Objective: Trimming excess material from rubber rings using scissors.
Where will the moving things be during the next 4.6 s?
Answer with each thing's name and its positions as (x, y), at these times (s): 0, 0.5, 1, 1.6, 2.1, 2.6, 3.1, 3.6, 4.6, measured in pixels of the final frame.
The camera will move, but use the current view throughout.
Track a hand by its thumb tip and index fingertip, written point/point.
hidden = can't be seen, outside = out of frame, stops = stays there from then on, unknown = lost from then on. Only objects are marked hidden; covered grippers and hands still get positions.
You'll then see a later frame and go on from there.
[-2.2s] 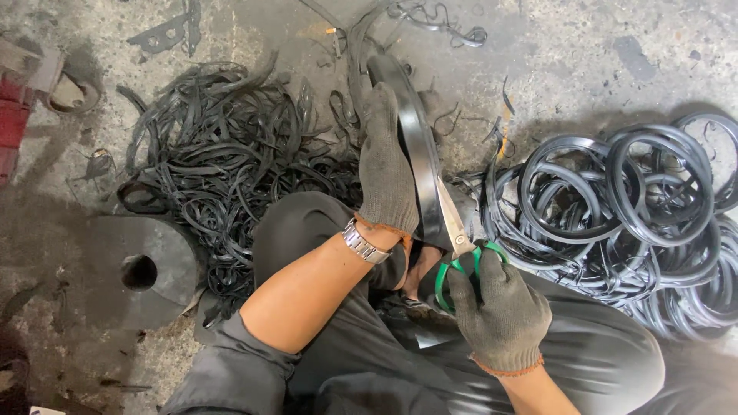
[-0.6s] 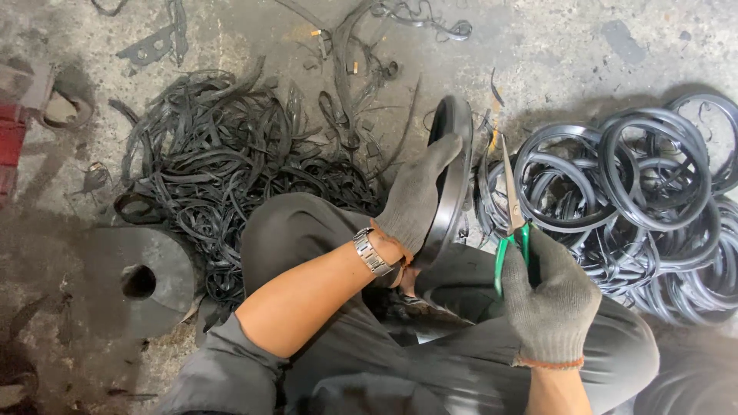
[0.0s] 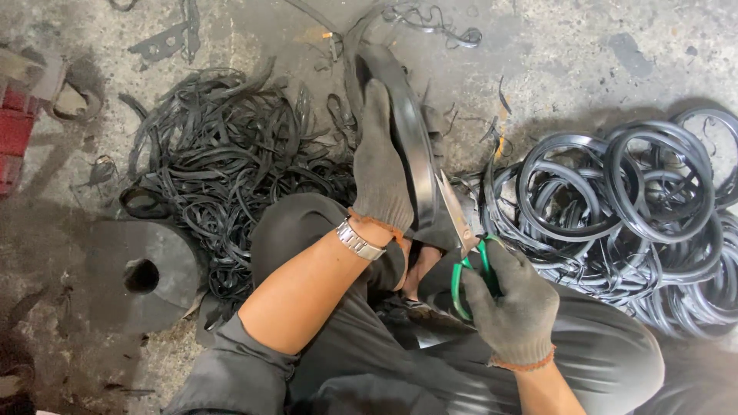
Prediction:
green-handled scissors: (467, 240) (455, 241) (458, 241) (461, 239) (493, 226) (481, 239) (458, 247) (455, 245) (469, 240)
large black rubber ring: (406, 144) (398, 146) (399, 149) (408, 148) (425, 164) (416, 154) (389, 136) (394, 137) (416, 157)
left hand: (374, 89)/(424, 107) (370, 121)/(394, 116) (373, 106)/(402, 100) (392, 132)/(400, 122) (428, 134)/(444, 124) (383, 92)/(440, 109) (372, 111)/(365, 88) (384, 124)/(396, 120) (400, 120)/(434, 113)
right hand: (465, 272)/(486, 241) (450, 273)/(476, 253) (448, 272)/(478, 257) (453, 271)/(480, 263) (491, 253)/(505, 239) (479, 272)/(498, 244) (454, 276)/(472, 251) (451, 277)/(474, 249) (471, 269)/(486, 246)

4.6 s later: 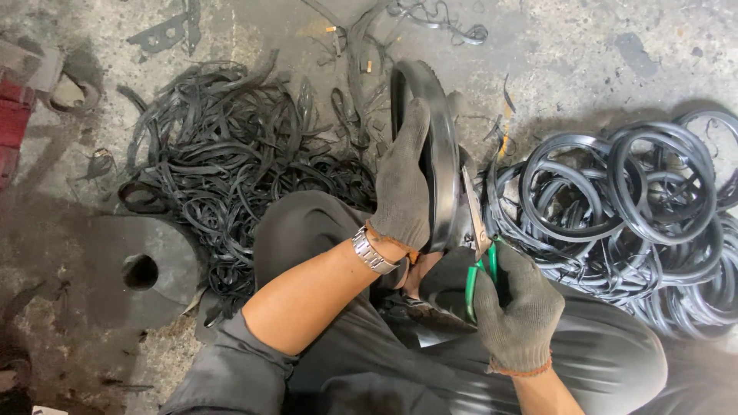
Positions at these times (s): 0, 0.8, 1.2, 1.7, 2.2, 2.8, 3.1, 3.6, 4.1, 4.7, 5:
green-handled scissors: (481, 241) (459, 242) (475, 235) (466, 243) (466, 241) (475, 241) (460, 240) (486, 229) (469, 244) (460, 244) (488, 245)
large black rubber ring: (429, 156) (417, 154) (428, 155) (423, 146) (420, 153) (422, 146) (420, 149) (422, 152) (408, 150) (405, 151) (423, 147)
left hand: (415, 117)/(450, 110) (389, 122)/(398, 95) (405, 106)/(442, 103) (398, 115)/(407, 89) (403, 128)/(402, 99) (402, 109)/(422, 95) (394, 111)/(423, 109) (395, 117)/(412, 100) (366, 97)/(405, 95) (362, 95)/(404, 86) (401, 106)/(453, 116)
right hand: (482, 270)/(498, 247) (449, 274)/(486, 244) (470, 267)/(491, 243) (461, 275)/(489, 246) (457, 271)/(493, 246) (468, 272)/(497, 240) (451, 272)/(481, 248) (484, 256)/(497, 235) (463, 274)/(493, 241) (452, 269)/(478, 260) (482, 273)/(506, 239)

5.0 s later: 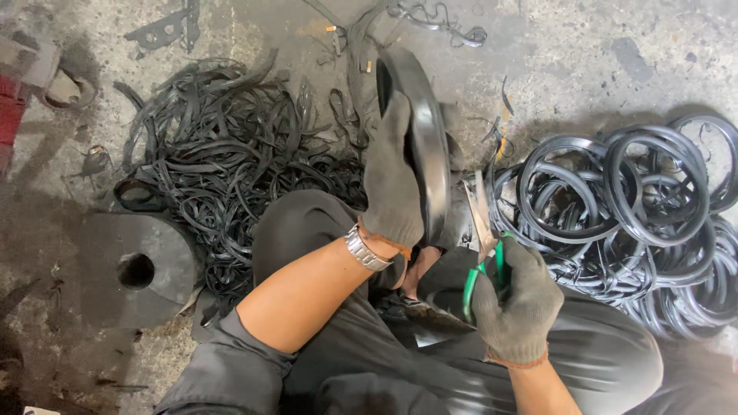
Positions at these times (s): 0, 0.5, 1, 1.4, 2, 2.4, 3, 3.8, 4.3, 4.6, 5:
green-handled scissors: (485, 243) (460, 234) (479, 233) (462, 242) (463, 240) (483, 241) (456, 242) (466, 239) (489, 232) (528, 226) (523, 223)
large black rubber ring: (419, 145) (417, 138) (419, 140) (409, 151) (409, 148) (421, 145) (406, 142) (416, 142) (432, 148) (461, 165) (462, 169)
left hand: (396, 103)/(448, 114) (399, 126)/(413, 113) (414, 131)/(413, 107) (388, 116)/(382, 86) (378, 111)/(392, 92) (393, 127)/(414, 107) (373, 107)/(381, 79) (401, 112)/(432, 113) (452, 143)/(463, 158) (470, 152)/(479, 141) (448, 152)/(474, 156)
right hand: (480, 271)/(503, 237) (449, 264)/(485, 236) (478, 257)/(498, 231) (459, 272)/(487, 243) (455, 269)/(488, 246) (480, 267)/(500, 239) (446, 270)/(479, 244) (454, 270)/(483, 259) (476, 264)/(504, 250) (523, 253)/(536, 234) (519, 249)/(532, 229)

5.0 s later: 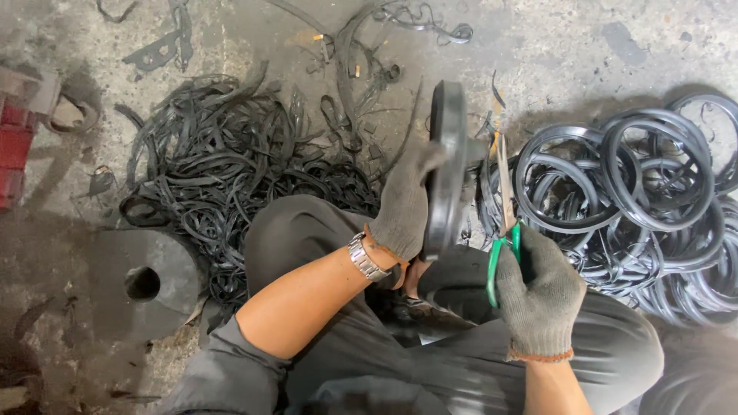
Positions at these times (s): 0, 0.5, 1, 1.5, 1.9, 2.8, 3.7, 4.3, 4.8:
green-handled scissors: (509, 221) (466, 235) (443, 239) (453, 238) (445, 240) (459, 232) (634, 203) (699, 235) (682, 233)
large black rubber ring: (444, 171) (408, 151) (380, 146) (385, 151) (380, 148) (395, 149) (472, 174) (513, 175) (522, 171)
left hand: (428, 155)/(455, 157) (386, 99)/(423, 96) (341, 98)/(363, 82) (347, 98)/(399, 103) (337, 95)/(381, 96) (389, 129)/(416, 132) (300, 127)/(307, 118) (385, 111)/(406, 117) (397, 108)/(381, 103)
right hand: (505, 247)/(517, 227) (464, 262)/(477, 238) (436, 271)/(460, 251) (448, 267)/(468, 243) (443, 271)/(463, 245) (450, 264)/(475, 256) (612, 214)/(597, 215) (658, 255)/(623, 227) (622, 250)/(621, 232)

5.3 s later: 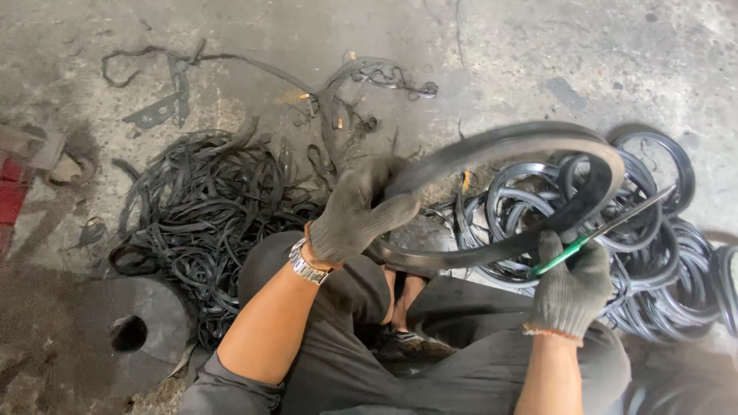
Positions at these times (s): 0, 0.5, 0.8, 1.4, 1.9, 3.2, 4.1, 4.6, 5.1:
green-handled scissors: (590, 234) (610, 234) (637, 251) (708, 294) (644, 240) (586, 226) (437, 315) (546, 325) (518, 327)
large black rubber ring: (494, 196) (467, 225) (501, 222) (520, 258) (487, 211) (429, 215) (460, 232) (440, 249) (438, 254)
left hand: (415, 201)/(415, 184) (474, 289)/(475, 257) (474, 313)/(478, 271) (434, 180)/(437, 191) (369, 147)/(391, 145) (387, 164)/(424, 195) (463, 234)/(464, 249) (442, 212)/(461, 238) (432, 216)/(452, 219)
right hand: (546, 237)/(568, 238) (586, 242)/(558, 230) (596, 247)/(584, 233) (628, 287)/(611, 273) (580, 258)/(580, 247) (565, 252)/(566, 243) (428, 291)/(433, 258) (496, 288)/(514, 282) (459, 290)/(456, 271)

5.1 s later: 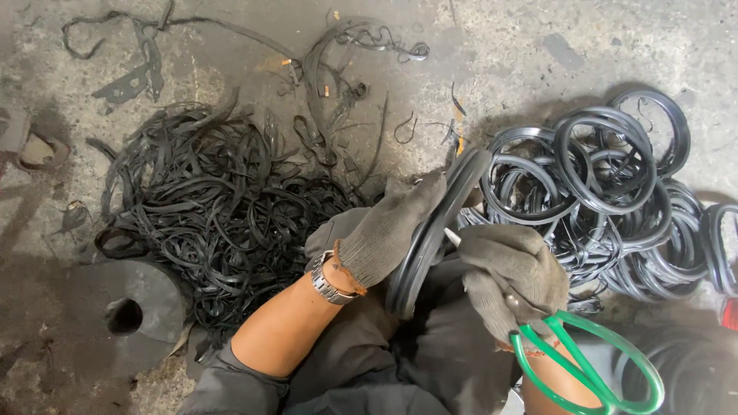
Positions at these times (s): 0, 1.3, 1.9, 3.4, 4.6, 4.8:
green-handled scissors: (528, 311) (519, 312) (513, 314) (505, 332) (483, 361) (544, 316)
left hand: (431, 191)/(452, 192) (446, 193)/(466, 223) (445, 191)/(468, 211) (435, 191)/(470, 187) (431, 187)/(463, 174) (409, 183)/(448, 184)
right hand: (465, 273)/(461, 252) (444, 330)/(437, 269) (440, 314)/(438, 282) (430, 314)/(434, 292) (441, 344)/(424, 316) (493, 304)/(470, 282)

